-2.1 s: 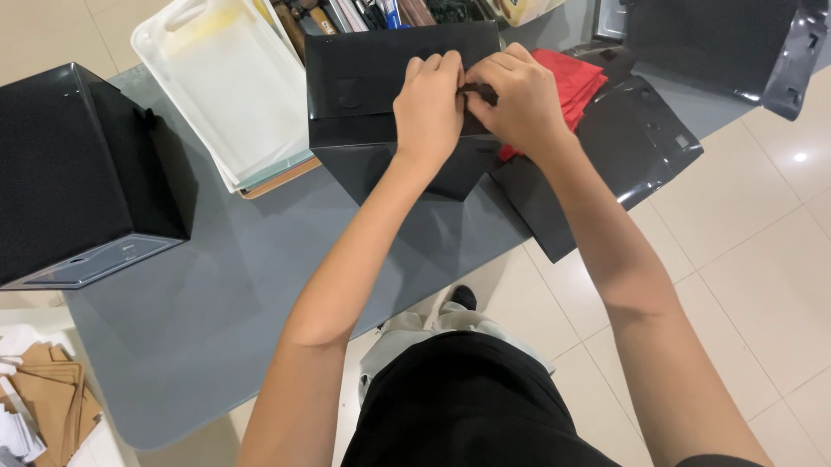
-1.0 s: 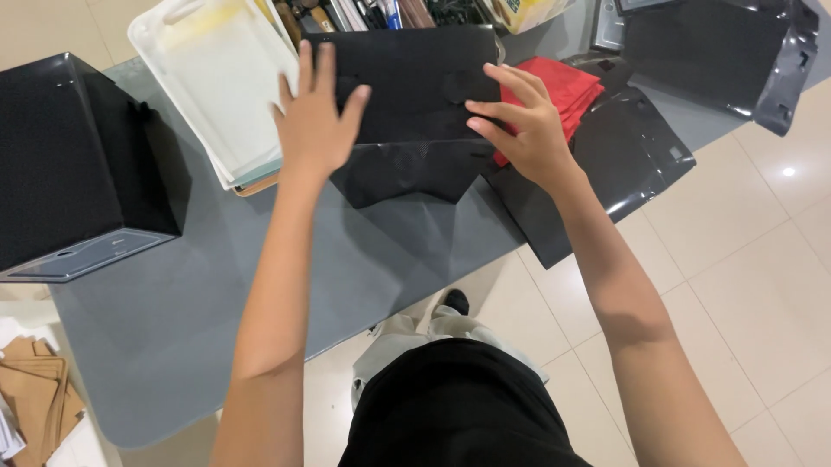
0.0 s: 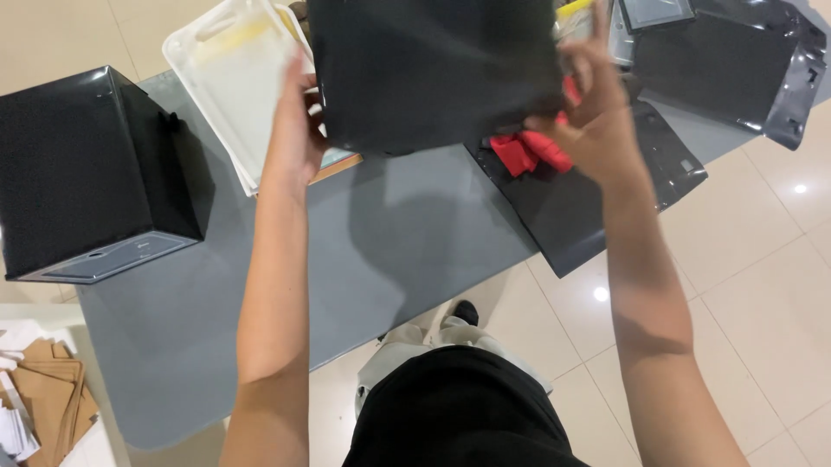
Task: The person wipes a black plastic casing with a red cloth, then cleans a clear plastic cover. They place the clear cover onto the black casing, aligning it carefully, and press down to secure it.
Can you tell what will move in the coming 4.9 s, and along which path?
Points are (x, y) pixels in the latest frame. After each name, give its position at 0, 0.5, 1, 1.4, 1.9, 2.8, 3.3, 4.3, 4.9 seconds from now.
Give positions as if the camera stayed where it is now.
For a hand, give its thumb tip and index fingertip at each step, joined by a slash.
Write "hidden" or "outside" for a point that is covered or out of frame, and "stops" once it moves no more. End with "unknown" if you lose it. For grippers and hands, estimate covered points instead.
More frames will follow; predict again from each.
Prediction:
black plastic box casing: (435, 71) (424, 77) (391, 112) (389, 101) (413, 83) (400, 83) stops
red cloth: (545, 136) (545, 136) (545, 136) (545, 136) (545, 136) (574, 53) (570, 108) (576, 76) (603, 53)
clear plastic cover with black frame: hidden hidden hidden hidden hidden (485, 134) (462, 136) (472, 91) (473, 92)
left hand: (303, 63)/(329, 75) (386, 195)/(348, 149) (397, 213)/(358, 161) (380, 192)/(350, 157) (378, 218)/(359, 189) (473, 183)/(459, 178) (452, 159)/(430, 171) (493, 119)/(492, 106) (488, 122)/(493, 107)
right hand: (535, 117)/(564, 41) (543, 128)/(521, 110) (500, 157)/(480, 153) (498, 156)/(484, 146) (492, 191)/(489, 185) (577, 107)/(579, 92) (524, 186)/(531, 190) (518, 133)/(525, 111) (530, 139)/(522, 117)

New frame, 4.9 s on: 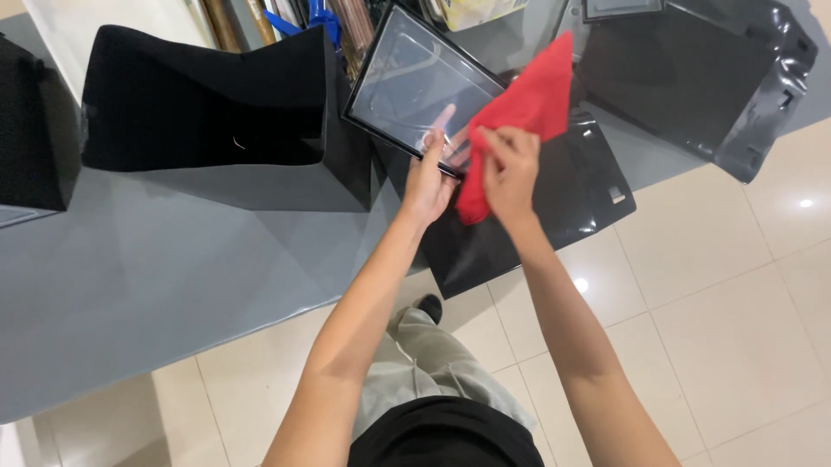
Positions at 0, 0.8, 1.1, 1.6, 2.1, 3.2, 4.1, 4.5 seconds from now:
red cloth: (517, 119) (507, 127) (535, 146) (482, 154) (515, 122) (499, 131) (509, 91) (510, 86)
clear plastic cover with black frame: (426, 91) (429, 93) (441, 89) (467, 87) (440, 101) (440, 105) (464, 125) (465, 117)
left hand: (438, 131)/(449, 110) (438, 129)/(453, 109) (431, 120)/(450, 97) (452, 121)/(445, 103) (452, 116)/(465, 100) (431, 122)/(462, 106) (457, 140)/(470, 138) (456, 151)/(459, 124)
right hand: (484, 157)/(475, 133) (486, 168)/(477, 150) (570, 111)/(570, 101) (527, 127)/(506, 115) (475, 181)/(481, 144) (474, 171)/(471, 144) (462, 99)/(456, 66) (465, 88)/(458, 54)

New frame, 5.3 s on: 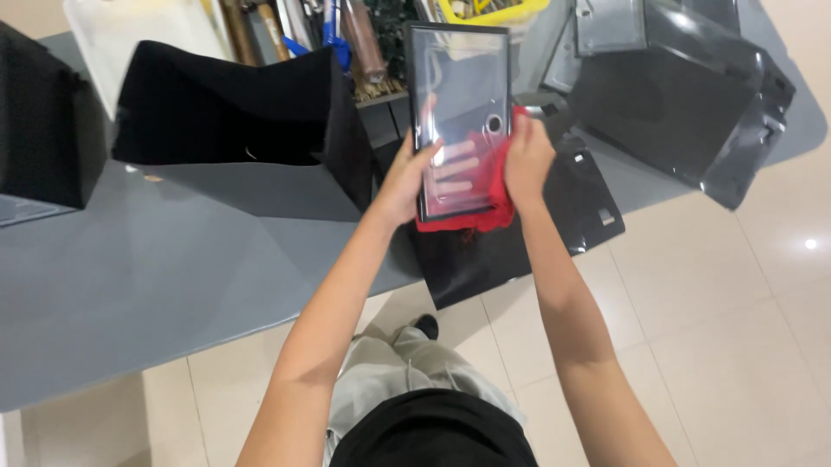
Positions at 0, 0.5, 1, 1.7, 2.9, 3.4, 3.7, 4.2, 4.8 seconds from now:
red cloth: (483, 182) (470, 169) (470, 169) (470, 169) (432, 181) (461, 147) stops
clear plastic cover with black frame: (460, 121) (442, 81) (395, 143) (348, 105) (403, 84) (423, 100) (415, 110) (312, 108) (262, 120)
left hand: (439, 142)/(432, 105) (416, 116)/(412, 83) (341, 166)/(352, 128) (146, 96)/(151, 67) (322, 101)/(347, 92) (352, 101)/(366, 82) (354, 106)/(367, 84) (226, 100)/(255, 79) (143, 73)/(189, 100)
right hand: (525, 118)/(522, 120) (541, 86)/(502, 86) (456, 94)/(495, 35) (420, 113)/(421, 114) (446, 169)/(442, 197) (516, 207)/(526, 198) (468, 202)/(476, 171) (503, 114)/(516, 87) (264, 177)/(213, 134)

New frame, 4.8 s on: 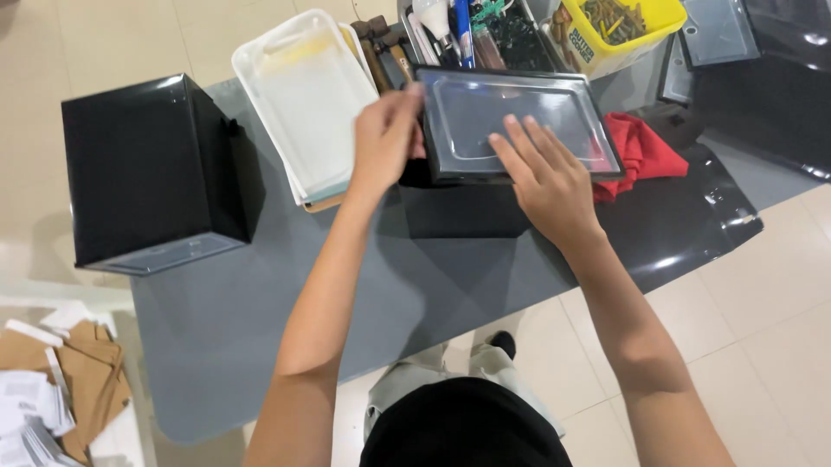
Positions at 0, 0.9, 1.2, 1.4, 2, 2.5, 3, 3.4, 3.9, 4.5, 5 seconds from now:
black plastic box casing: (465, 195) (433, 185) (438, 188) (440, 193) (442, 195) (437, 189) (466, 187) (477, 193) (480, 199) stops
clear plastic cover with black frame: (517, 125) (490, 122) (492, 121) (497, 122) (493, 122) (494, 119) (512, 118) (510, 121) (515, 124) (517, 118) (519, 118)
left hand: (413, 90)/(425, 112) (402, 104)/(404, 73) (410, 101)/(412, 80) (407, 99)/(413, 83) (401, 95)/(416, 83) (394, 150)/(397, 102) (437, 189)/(414, 144) (434, 189)/(418, 147) (444, 190)/(413, 151) (455, 184)/(413, 150) (433, 179)/(415, 145)
right hand: (511, 173)/(492, 135) (465, 180)/(442, 134) (459, 181)/(445, 128) (465, 183)/(452, 131) (459, 189)/(451, 140) (447, 193)/(431, 142) (456, 192)/(434, 151) (458, 199)/(433, 160) (454, 194)/(437, 152) (468, 180)/(449, 148) (467, 183)/(450, 151)

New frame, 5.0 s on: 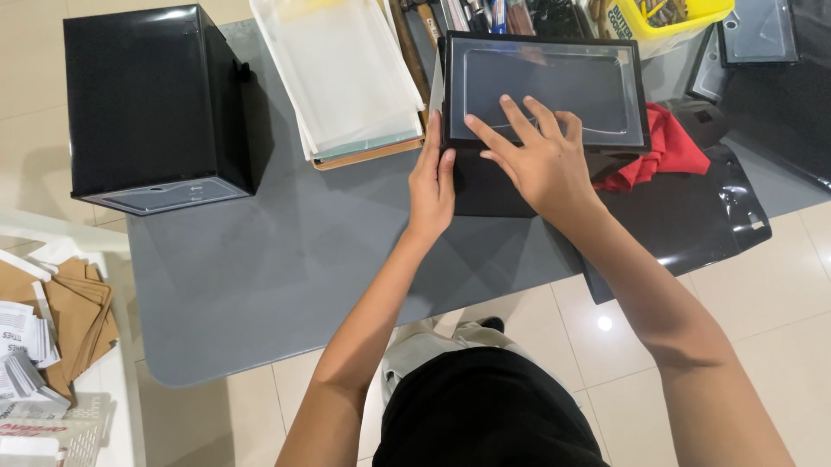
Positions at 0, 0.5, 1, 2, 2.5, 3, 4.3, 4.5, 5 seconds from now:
black plastic box casing: (500, 173) (502, 170) (499, 172) (499, 169) (498, 171) (501, 169) (522, 165) (529, 165) (542, 165)
clear plastic cover with black frame: (545, 92) (541, 86) (538, 89) (535, 85) (534, 88) (540, 84) (551, 85) (557, 84) (562, 83)
left hand: (448, 151)/(433, 113) (449, 152)/(434, 114) (449, 153)/(432, 114) (447, 153)/(425, 115) (453, 151)/(422, 116) (447, 151)/(429, 117) (597, 150)/(611, 112) (585, 149)/(617, 120) (601, 145)/(618, 118)
right hand: (483, 156)/(469, 121) (485, 151)/(471, 115) (483, 153)/(468, 120) (482, 154)/(462, 117) (477, 152)/(460, 118) (480, 149)/(465, 114) (624, 153)/(636, 116) (637, 155)/(641, 121) (636, 155)/(637, 122)

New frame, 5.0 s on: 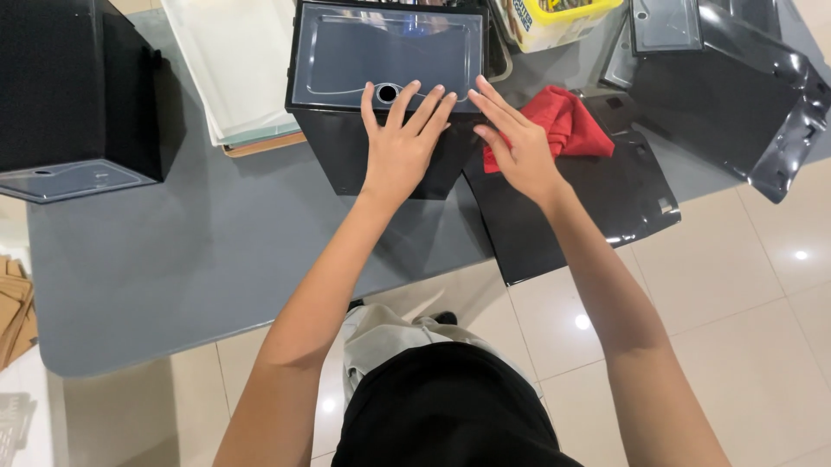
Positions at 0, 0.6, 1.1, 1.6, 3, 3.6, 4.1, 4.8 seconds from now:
black plastic box casing: (383, 145) (385, 144) (383, 146) (381, 146) (378, 152) (393, 149) (397, 149) (418, 152)
clear plastic cover with black frame: (387, 57) (388, 61) (388, 63) (382, 59) (386, 70) (397, 72) (395, 69) (396, 59)
left hand: (444, 122)/(449, 92) (441, 125)/(448, 97) (442, 126)/(450, 99) (434, 126)/(444, 99) (439, 141)/(444, 108) (440, 149)/(446, 122) (435, 149)/(439, 122) (459, 153)/(430, 128)
right hand: (479, 131)/(470, 96) (477, 133)/(483, 112) (477, 131)/(479, 114) (474, 132)/(479, 122) (471, 149)/(480, 124) (484, 105)/(490, 59) (499, 85)/(494, 59) (496, 102)/(498, 87)

